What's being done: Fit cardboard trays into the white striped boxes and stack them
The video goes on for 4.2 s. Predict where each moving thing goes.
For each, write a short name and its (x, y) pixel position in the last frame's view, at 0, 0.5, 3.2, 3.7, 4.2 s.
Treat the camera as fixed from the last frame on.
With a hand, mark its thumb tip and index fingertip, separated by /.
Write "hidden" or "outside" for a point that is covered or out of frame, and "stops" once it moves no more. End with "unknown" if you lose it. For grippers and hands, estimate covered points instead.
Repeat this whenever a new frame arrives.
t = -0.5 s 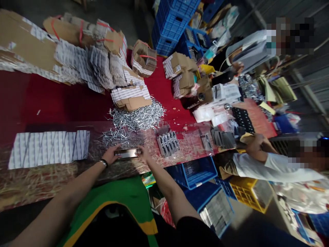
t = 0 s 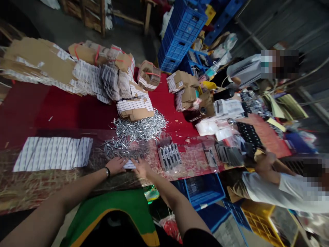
white striped cardboard box: (130, 165) (128, 159) (96, 150) hidden hidden
left hand: (125, 171)/(129, 161) (122, 168)/(124, 161) (111, 147)/(109, 148) (131, 166)/(131, 160) (127, 163)/(129, 154)
right hand: (133, 171)/(131, 159) (137, 130)/(140, 124) (162, 164)/(163, 159) unknown

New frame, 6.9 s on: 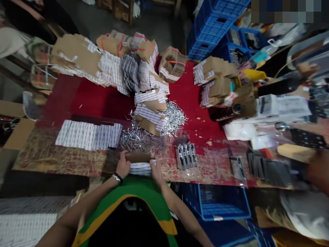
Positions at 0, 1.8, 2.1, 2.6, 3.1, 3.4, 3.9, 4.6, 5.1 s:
white striped cardboard box: (139, 165) (116, 136) (116, 136) (116, 136) (116, 136) (116, 136) (116, 136) hidden hidden
white striped cardboard box: (150, 119) (163, 148) (163, 153) (144, 159) (143, 164) (146, 165) (146, 163) hidden hidden
bagged metal hardware: hidden (175, 154) (177, 155) (143, 159) hidden hidden hidden hidden hidden
left hand: (129, 160)/(128, 151) (157, 144)/(156, 145) (154, 157)/(153, 153) (136, 160)/(139, 153) (137, 165)/(142, 155) (144, 167)/(147, 156) (142, 168)/(148, 158) (51, 135)/(46, 132) (68, 135)/(65, 118)
right hand: (149, 163)/(150, 156) (170, 162)/(178, 155) (169, 163)/(176, 159) (150, 165)/(151, 160) unknown

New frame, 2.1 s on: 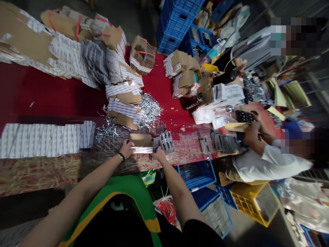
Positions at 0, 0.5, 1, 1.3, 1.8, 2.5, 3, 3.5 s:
white striped cardboard box: (141, 144) (122, 153) (123, 159) (126, 159) (126, 157) hidden hidden hidden
row of white striped boxes: (46, 139) (46, 139) (46, 139) (46, 139) (46, 139) (44, 143) (47, 142) (39, 141)
bagged metal hardware: (156, 144) (123, 154) hidden hidden hidden hidden hidden hidden
left hand: (134, 150)/(133, 146) (115, 157)/(118, 149) (118, 161)/(122, 151) (125, 163)/(127, 151) (123, 164)/(128, 153) outside (15, 144)/(5, 123) (39, 141)/(52, 141)
right hand: (150, 152)/(156, 148) (131, 158)/(131, 154) unknown

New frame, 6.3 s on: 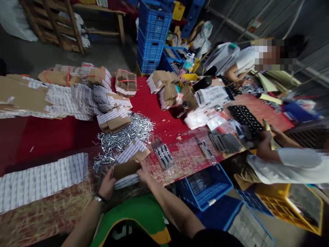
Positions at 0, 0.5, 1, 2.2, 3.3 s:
white striped cardboard box: (126, 174) (114, 210) (123, 183) (138, 175) (131, 179)
bagged metal hardware: (160, 157) (160, 157) (160, 157) (157, 160) (131, 178)
left hand: (116, 178)/(115, 163) (101, 214)/(108, 211) (113, 180)/(115, 178) (111, 171)/(107, 168) (127, 185)/(128, 175)
right hand: (136, 171)/(134, 159) (117, 202)/(116, 196) (120, 179)/(122, 173) (154, 171)/(161, 162) (139, 187)/(137, 177)

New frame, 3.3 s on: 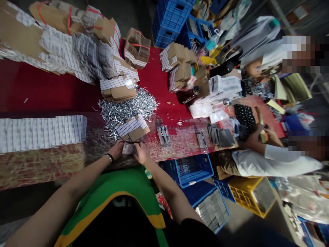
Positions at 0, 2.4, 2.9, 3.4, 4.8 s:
white striped cardboard box: (129, 149) (91, 127) stops
white striped cardboard box: (133, 128) (124, 160) (122, 165) (136, 143) (134, 147)
right hand: (135, 156)/(135, 148) (132, 151)/(131, 145) (127, 163)/(129, 157) (131, 147)/(132, 146) unknown

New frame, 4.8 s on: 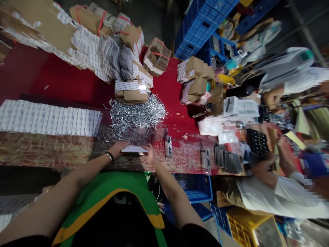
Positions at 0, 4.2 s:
white striped cardboard box: (134, 150) (97, 123)
left hand: (125, 153)/(129, 144) (109, 141)/(107, 143)

